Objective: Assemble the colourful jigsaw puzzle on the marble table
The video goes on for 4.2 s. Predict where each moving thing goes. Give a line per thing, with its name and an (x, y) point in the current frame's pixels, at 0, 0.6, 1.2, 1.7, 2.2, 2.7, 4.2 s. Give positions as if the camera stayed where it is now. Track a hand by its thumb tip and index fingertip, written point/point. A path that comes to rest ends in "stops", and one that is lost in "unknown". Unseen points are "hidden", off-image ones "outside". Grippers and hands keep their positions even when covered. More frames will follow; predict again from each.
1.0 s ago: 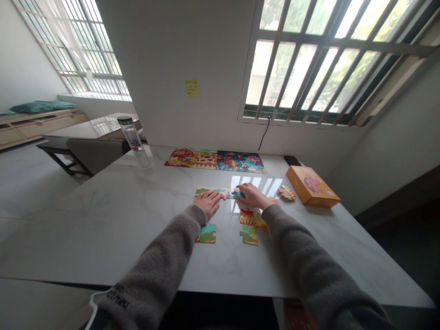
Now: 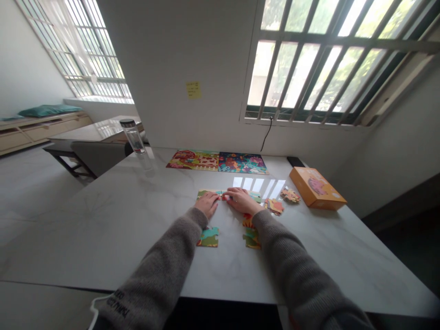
right hand: (228, 200)/(222, 196) (225, 199)/(222, 197) (226, 200)/(222, 197) (225, 200)/(220, 196) (246, 200)/(242, 192) (236, 199)/(233, 196) (257, 205)/(252, 193)

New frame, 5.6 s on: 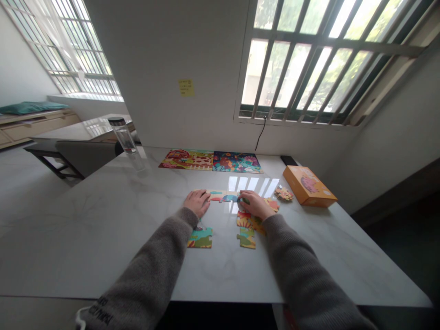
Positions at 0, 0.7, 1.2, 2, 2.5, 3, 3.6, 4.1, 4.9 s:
L-shaped assembled puzzle section: (201, 226) (201, 226) (201, 226) (201, 226) (197, 223) (193, 219) (182, 224) stops
red and yellow striped puzzle piece: (244, 221) (244, 221) (244, 221) (244, 221) (244, 221) (244, 221) (243, 220) (238, 220) (228, 225)
left hand: (208, 203)/(210, 196) (208, 203)/(210, 196) (208, 203)/(210, 196) (208, 203)/(210, 196) (203, 202)/(205, 195) (195, 196)/(198, 190) (213, 218)/(218, 217) (222, 224)/(226, 216) (223, 231)/(224, 225)
right hand: (241, 202)/(238, 200) (254, 202)/(251, 194) (254, 204)/(251, 193) (252, 203)/(247, 201) (244, 203)/(240, 198) (247, 202)/(244, 193) (242, 222)/(239, 205) (236, 226)/(232, 202) (257, 219)/(257, 208)

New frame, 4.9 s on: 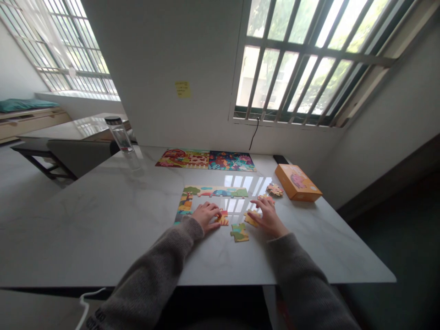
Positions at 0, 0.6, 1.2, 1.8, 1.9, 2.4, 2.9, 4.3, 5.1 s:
yellow puzzle piece: (252, 219) (253, 219) (231, 209) (215, 200) (216, 201) (217, 200) (215, 215) (209, 229) (207, 228)
left hand: (219, 224)/(219, 218) (219, 225)/(219, 218) (219, 207)/(220, 198) (213, 199)/(210, 196) (213, 198)/(210, 197) (207, 196)/(210, 193) (194, 191)/(196, 189) (196, 240)/(201, 230) (196, 241)/(199, 229)
right hand: (250, 212)/(250, 203) (251, 223)/(251, 207) (232, 210)/(230, 195) (219, 211)/(218, 194) (219, 210)/(218, 193) (221, 209)/(222, 192) (217, 224)/(217, 216) (213, 238)/(205, 227) (214, 238)/(210, 228)

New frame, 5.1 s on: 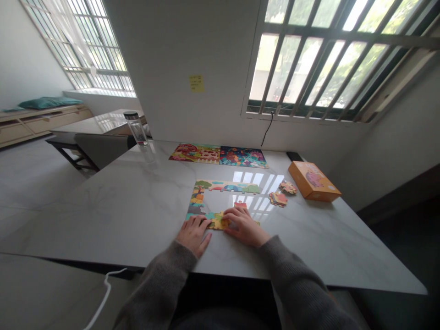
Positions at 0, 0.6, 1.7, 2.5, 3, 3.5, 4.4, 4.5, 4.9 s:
yellow puzzle piece: (219, 221) (228, 240) (226, 242) (226, 242) (228, 243) (245, 234) (234, 222) stops
left hand: (208, 233)/(211, 222) (208, 232)/(211, 223) (208, 230)/(210, 225) (211, 234)/(216, 223) (213, 230)/(217, 225) (214, 231)/(218, 227) (223, 229)/(226, 219) stops
right hand: (225, 231)/(222, 221) (235, 250)/(229, 237) (234, 219)/(234, 216) (224, 242)/(221, 227) (229, 254)/(231, 245) (250, 243)/(248, 235) (240, 230)/(232, 219) (239, 230)/(231, 222) (237, 230)/(230, 223)

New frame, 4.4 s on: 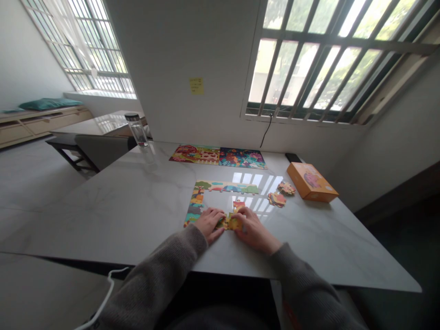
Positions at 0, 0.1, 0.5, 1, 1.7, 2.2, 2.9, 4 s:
red and yellow striped puzzle piece: (239, 205) (239, 205) (239, 205) (238, 207) (249, 210) stops
orange and yellow puzzle piece: (276, 199) (276, 199) (276, 199) (276, 199) (276, 199) (276, 199) (276, 201) (243, 211)
left hand: (223, 228)/(226, 219) (223, 228)/(227, 218) (223, 229)/(229, 220) (224, 228)/(229, 221) (224, 228)/(230, 223) (224, 228)/(230, 223) (218, 221)/(225, 218) (220, 210)/(221, 203)
right hand: (239, 230)/(231, 219) (238, 230)/(231, 222) (236, 230)/(229, 223) (242, 212)/(239, 208) (254, 215)/(249, 207) (255, 213)/(249, 207) (270, 204)/(273, 196) (240, 212)/(240, 207)

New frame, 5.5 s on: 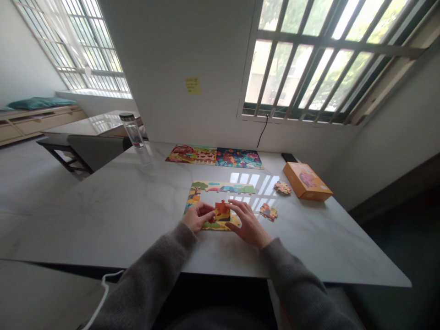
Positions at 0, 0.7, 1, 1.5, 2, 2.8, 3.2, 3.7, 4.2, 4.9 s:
orange and yellow puzzle piece: (222, 211) (232, 214) (226, 222) (226, 223) (226, 223) (226, 223) (226, 223) (226, 223) (226, 223) hidden
red and multicoloured puzzle piece: (269, 213) (269, 213) (269, 213) (268, 211) (269, 212) (272, 209) (235, 218) (221, 210) (230, 226) (226, 227)
dark green and yellow puzzle piece: (270, 211) (270, 211) (270, 211) (270, 210) (272, 211) (274, 208) (239, 214) (232, 210) (234, 199) (222, 211)
left hand: (218, 213)/(213, 211) (187, 196)/(188, 194) (201, 204)/(201, 203) (205, 207)/(206, 207) (205, 206)/(206, 207) (206, 208)/(207, 208) (218, 210)/(219, 206) (215, 208)/(210, 206) (222, 221)/(221, 222) (218, 219)/(221, 201)
right hand: (228, 222)/(225, 205) (234, 221)/(233, 213) (231, 227)/(230, 219) (268, 215)/(272, 208) (268, 216)/(270, 209) (268, 215)/(271, 207) (234, 223)/(235, 215) (234, 203)/(232, 198) (239, 203)/(239, 191) (226, 212)/(226, 203)

